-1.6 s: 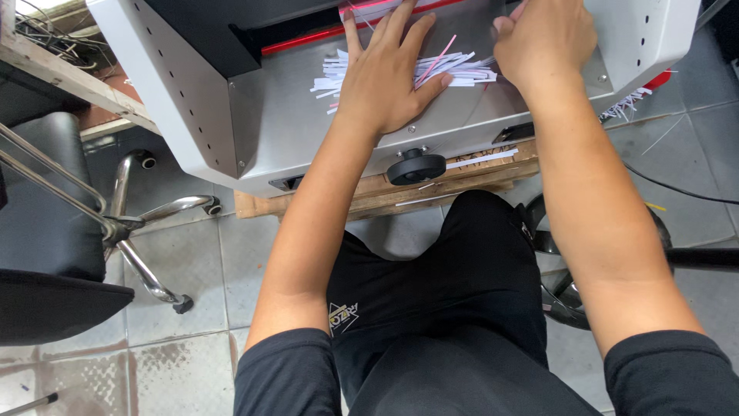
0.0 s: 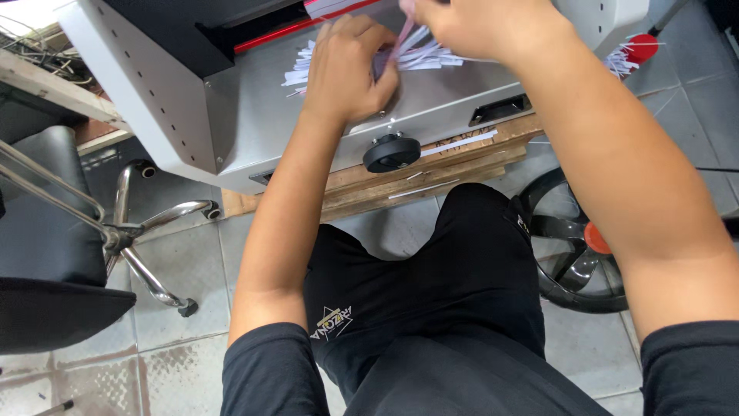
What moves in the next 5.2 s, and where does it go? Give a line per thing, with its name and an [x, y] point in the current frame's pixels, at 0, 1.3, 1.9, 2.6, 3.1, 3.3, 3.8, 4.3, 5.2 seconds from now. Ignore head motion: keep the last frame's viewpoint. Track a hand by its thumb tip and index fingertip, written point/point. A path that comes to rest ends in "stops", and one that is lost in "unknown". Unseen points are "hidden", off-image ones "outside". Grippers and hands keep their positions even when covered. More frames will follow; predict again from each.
bunch of white and pink paper strips: [398, 55] [397, 102] [694, 53] hidden hidden hidden hidden hidden hidden
pink booklets with red spines: [337, 5] [337, 5] [337, 5] [337, 5] [337, 5] [337, 5] [337, 5] outside outside
left hand: [393, 62]/[387, 47] [269, 106]/[263, 83] [262, 111]/[251, 103] [268, 107]/[266, 103] [308, 40]/[288, 46] [327, 11]/[297, 31] [315, 13]/[283, 35] [320, 7]/[292, 26] [289, 22]/[276, 17]
right hand: [414, 6]/[441, 11] [470, 84]/[464, 83] [690, 23]/[687, 21] outside [672, 83]/[658, 77] [614, 78]/[593, 87] outside [469, 3]/outside [447, 21]/outside

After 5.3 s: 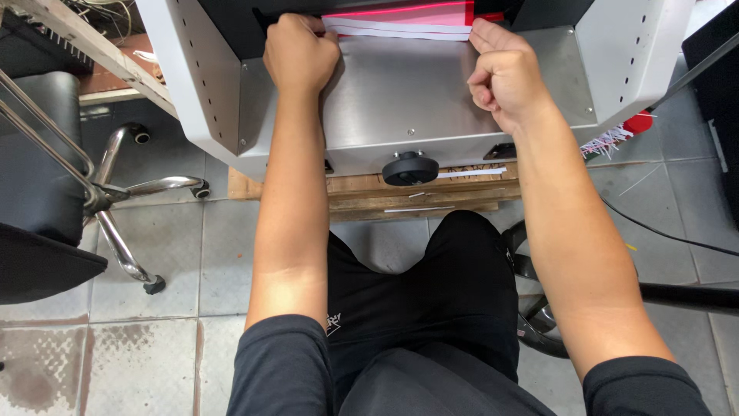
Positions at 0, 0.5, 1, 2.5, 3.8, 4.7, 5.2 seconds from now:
pink booklets with red spines: [397, 16] [408, 55] [413, 76] hidden hidden hidden hidden
left hand: [330, 34]/[322, 26] [328, 100]/[323, 97] [421, 188]/[429, 144] unknown
right hand: [482, 74]/[474, 23] [490, 161]/[488, 101] [485, 165]/[473, 181] outside unknown

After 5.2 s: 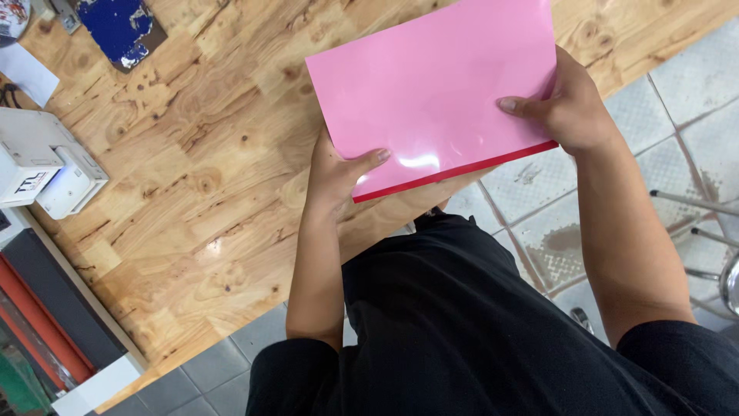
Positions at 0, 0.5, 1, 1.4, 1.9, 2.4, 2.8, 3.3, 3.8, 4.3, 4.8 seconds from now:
pink booklets with red spines: [436, 98] [427, 97] [420, 107] [417, 166] [423, 205] [403, 231] [392, 170] [381, 179] [381, 178] [366, 184] [365, 185]
blue booklets with dark blue spines: [413, 103] [413, 103] [413, 103] [420, 110] [436, 149] [408, 166] [390, 137] [376, 154] [374, 149] [362, 160] [361, 162]
left hand: [389, 153]/[365, 114] [392, 149]/[360, 124] [381, 134]/[345, 125] [362, 163]/[339, 146] [360, 200]/[350, 185] [326, 199]/[328, 160] [300, 186]/[282, 157] [321, 199]/[287, 147] [323, 199]/[290, 146] [321, 203]/[302, 167] [318, 210]/[294, 163]
right hand: [503, 105]/[513, 50] [486, 98]/[497, 67] [490, 101]/[500, 80] [478, 203]/[496, 172] [466, 217]/[476, 202] [441, 269]/[463, 226] [442, 181]/[446, 164] [427, 190]/[444, 134] [425, 190]/[437, 146] [413, 208]/[437, 140] [416, 198]/[430, 151]

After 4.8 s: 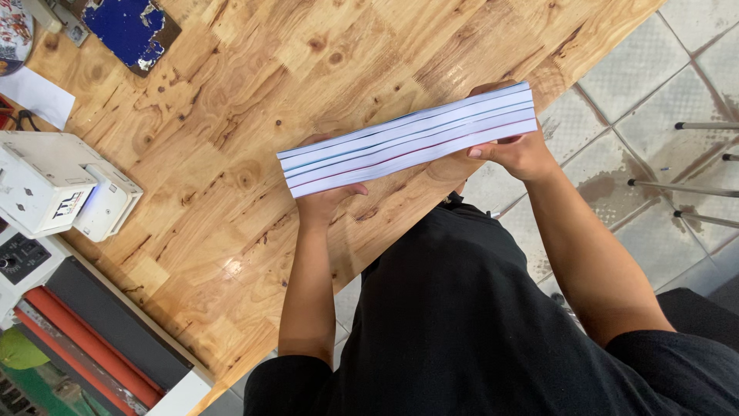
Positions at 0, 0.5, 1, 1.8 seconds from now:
pink booklets with red spines: [411, 150] [414, 146] [427, 111] [459, 105]
left hand: [365, 186]/[331, 141] [364, 177]/[338, 140] [380, 106]/[356, 75] [467, 216]/[478, 192]
right hand: [468, 153]/[475, 100] [474, 150]/[483, 100] [511, 94]/[505, 89] [526, 184]/[471, 168]

